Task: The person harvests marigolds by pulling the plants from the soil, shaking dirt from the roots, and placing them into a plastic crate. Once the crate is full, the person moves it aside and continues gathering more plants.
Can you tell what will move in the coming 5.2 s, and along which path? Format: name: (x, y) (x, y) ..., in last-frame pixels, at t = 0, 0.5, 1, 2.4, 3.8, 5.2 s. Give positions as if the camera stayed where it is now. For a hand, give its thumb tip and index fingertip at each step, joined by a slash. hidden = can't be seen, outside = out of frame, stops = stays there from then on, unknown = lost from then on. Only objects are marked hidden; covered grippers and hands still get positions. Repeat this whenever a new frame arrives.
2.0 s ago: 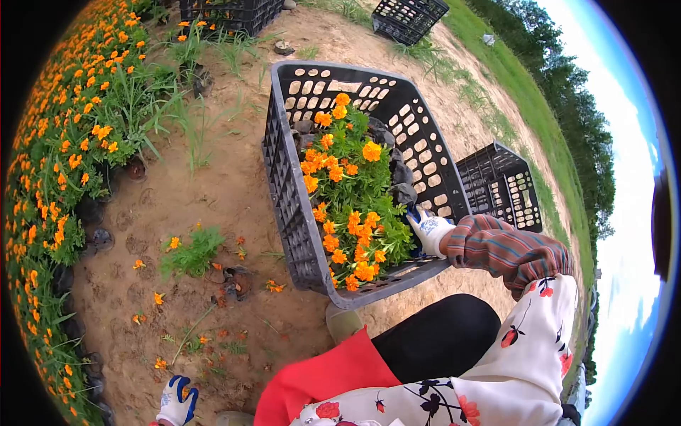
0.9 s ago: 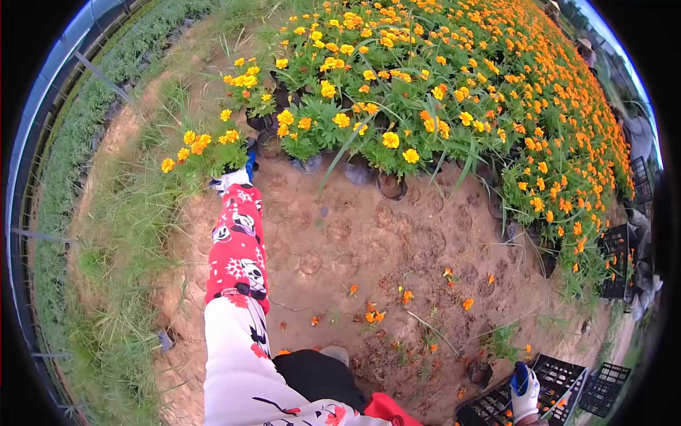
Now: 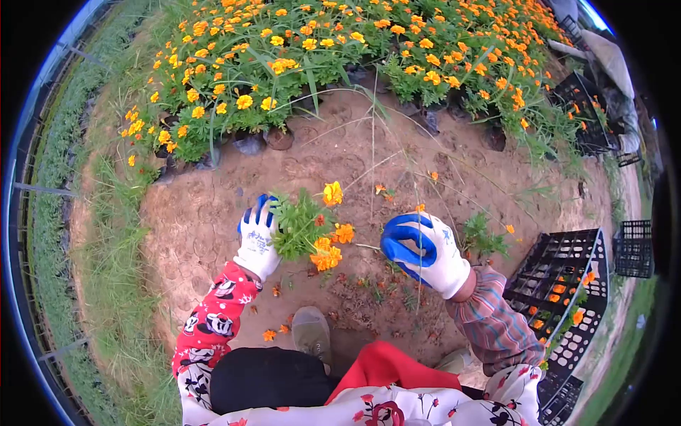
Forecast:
yellow-orange marigold bunch in black bags: (303, 226) (339, 229) (341, 216) (578, 276) stops
yellow marigold bunch in black bags: hidden hidden hidden hidden (442, 96) (527, 169)
long grass weed stalk: (419, 218) (385, 247) hidden hidden hidden hidden
left hand: (280, 234)/(278, 209) (305, 227)/(307, 208) (356, 244)/(356, 230) (489, 274)/(491, 259) (425, 192)/(413, 165) (525, 183)/(520, 183)
right hand: (391, 252)/(394, 233) (425, 245)/(416, 238) (341, 246)/(352, 224) (578, 252)/(571, 244) (557, 273)/(574, 252) (558, 271)/(574, 256)

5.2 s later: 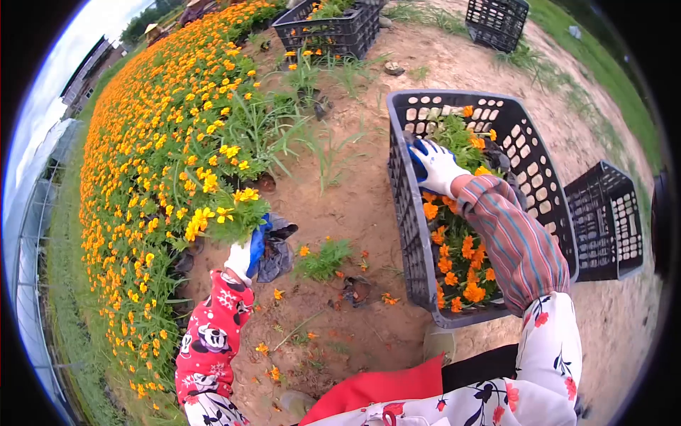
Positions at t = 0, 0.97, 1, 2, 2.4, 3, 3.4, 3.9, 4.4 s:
yellow marigold bunch in black bags: (243, 222) (463, 179) (459, 181) (443, 169) (444, 174) (443, 195) (450, 185) stops
orange marigold bunch in black bags: hidden hidden hidden (209, 219) (221, 199) (317, 160) (463, 241) (462, 207) (458, 213)
left hand: (262, 222)/(268, 219) (443, 182)/(441, 158) (443, 174)/(443, 147) (220, 215)/(222, 215) (236, 202)/(230, 198) (361, 178)/(363, 172) (448, 252)/(440, 242) (450, 254)/(449, 233) (208, 251)/(188, 256)
right hand: (413, 183)/(411, 147) (459, 194)/(453, 172) (458, 198)/(454, 173) (417, 178)/(412, 189) (410, 176)/(401, 190) (431, 192)/(426, 170) (504, 130)/(493, 118) (448, 269)/(437, 226) (422, 279)/(415, 247)

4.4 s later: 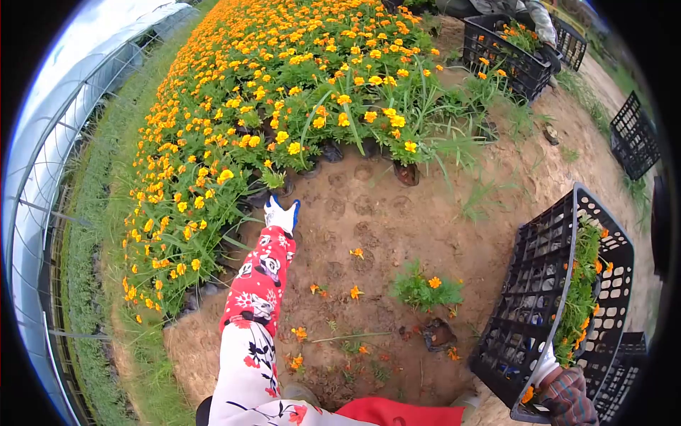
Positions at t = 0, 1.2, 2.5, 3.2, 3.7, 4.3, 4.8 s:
yellow marigold plant in black bag: (264, 183) (321, 195) (542, 379) hidden hidden hidden hidden
two-bloom marigold plant in black bag: hidden hidden hidden (204, 273) (206, 273) (229, 281) (388, 344)
left hand: (298, 202)/(270, 194) (332, 201)/(329, 193) (495, 378)/(510, 364) (235, 289)/(217, 290) (220, 275)/(199, 287) (240, 275)/(238, 270) (426, 339)/(435, 307)
right hand: (508, 362)/(517, 330) (508, 362)/(517, 325) (524, 380)/(535, 346) (530, 373)/(536, 346) (520, 368)/(524, 349) (448, 379)/(442, 363) (416, 408)/(454, 331)

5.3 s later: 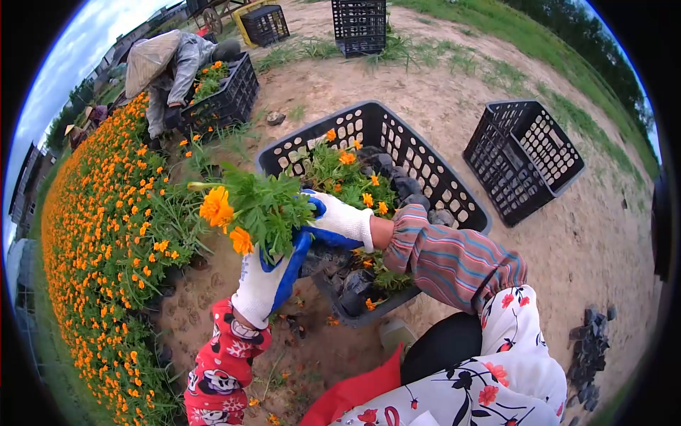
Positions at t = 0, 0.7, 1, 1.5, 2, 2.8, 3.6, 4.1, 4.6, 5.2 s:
two-bloom marigold plant in black bag: (279, 222) (324, 143) (339, 166) hidden hidden hidden hidden hidden hidden hidden
leafy marigold bunch in black bags: hidden hidden hidden outside outside outside (300, 142) (362, 189) hidden hidden
left hand: (294, 252)/(292, 223) (263, 313)/(259, 306) (266, 333)/(262, 326) (252, 417)/(254, 421) outside outside/(207, 424) (338, 181)/(344, 164) (230, 352)/(230, 345) outside outside
right hand: (289, 222)/(281, 205) (352, 133)/(345, 122) (353, 176)/(344, 153) (350, 152)/(341, 134) (290, 249)/(275, 222) (304, 225)/(299, 213) (334, 173)/(331, 160) (388, 178)/(379, 167) (316, 212)/(304, 188) (302, 244)/(300, 229)

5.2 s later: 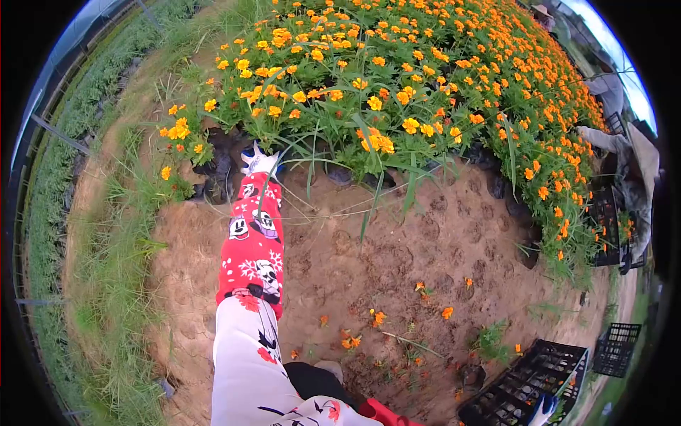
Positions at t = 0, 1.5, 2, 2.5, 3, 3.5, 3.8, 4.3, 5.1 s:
golden marigold bunch in black bags: (268, 133) outside outside hidden hidden hidden hidden outside outside
small seedling in black bag: hidden hidden hidden (191, 189) (190, 201) (220, 203) (242, 205) (286, 209) (286, 209)
yellow and orange marigold bunch in black bags: hidden hidden hidden (212, 164) (212, 164) (219, 148) (245, 158) (417, 318) (450, 327)
left hand: (277, 153)/(251, 143) (561, 422)/(561, 415) (411, 328)/(403, 315) (218, 218)/(197, 224) (188, 188)/(184, 193) (226, 158)/(210, 149) (244, 173)/(229, 155) (398, 307)/(418, 283) (420, 325)/(430, 304)
right hand: (539, 399)/(546, 393) outside outside/(529, 423) (540, 421)/(541, 418) (541, 362)/(544, 351) (514, 352)/(513, 342) (497, 350)/(497, 338) (448, 342)/(452, 329) (449, 349)/(454, 340)

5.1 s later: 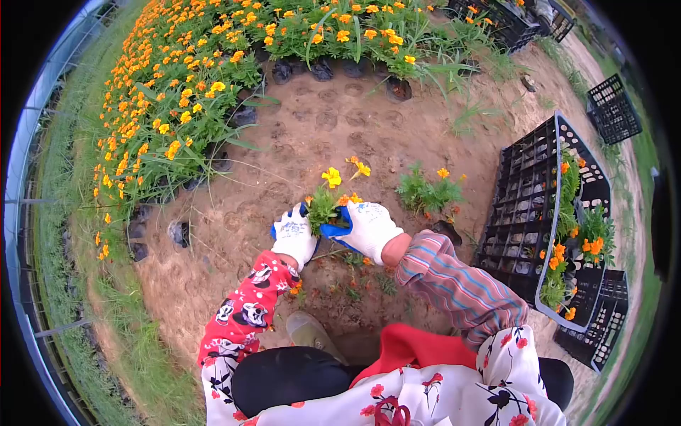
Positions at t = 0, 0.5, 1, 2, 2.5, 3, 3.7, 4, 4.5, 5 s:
yellow and orange marigold bunch in black bags: (325, 213) (326, 211) (503, 122) (620, 284) (602, 284) (568, 286) (573, 290) (563, 289) hidden hidden
left hand: (316, 231)/(312, 209) (318, 224)/(312, 209) (514, 156)/(511, 143) (572, 226)/(578, 220) (563, 234)/(568, 224) (553, 252)/(546, 239) (581, 281)/(579, 265) (550, 300)/(550, 281) (557, 288)/(554, 279) (321, 188)/(312, 179)
right hand: (325, 233)/(337, 221) (327, 239)/(337, 236) (480, 205)/(495, 124) (611, 287)/(611, 278) (598, 295)/(604, 281) (570, 312)/(569, 292) (572, 306)/(583, 277) (567, 298)/(572, 274) (564, 260)/(573, 235) (576, 217)/(580, 194)

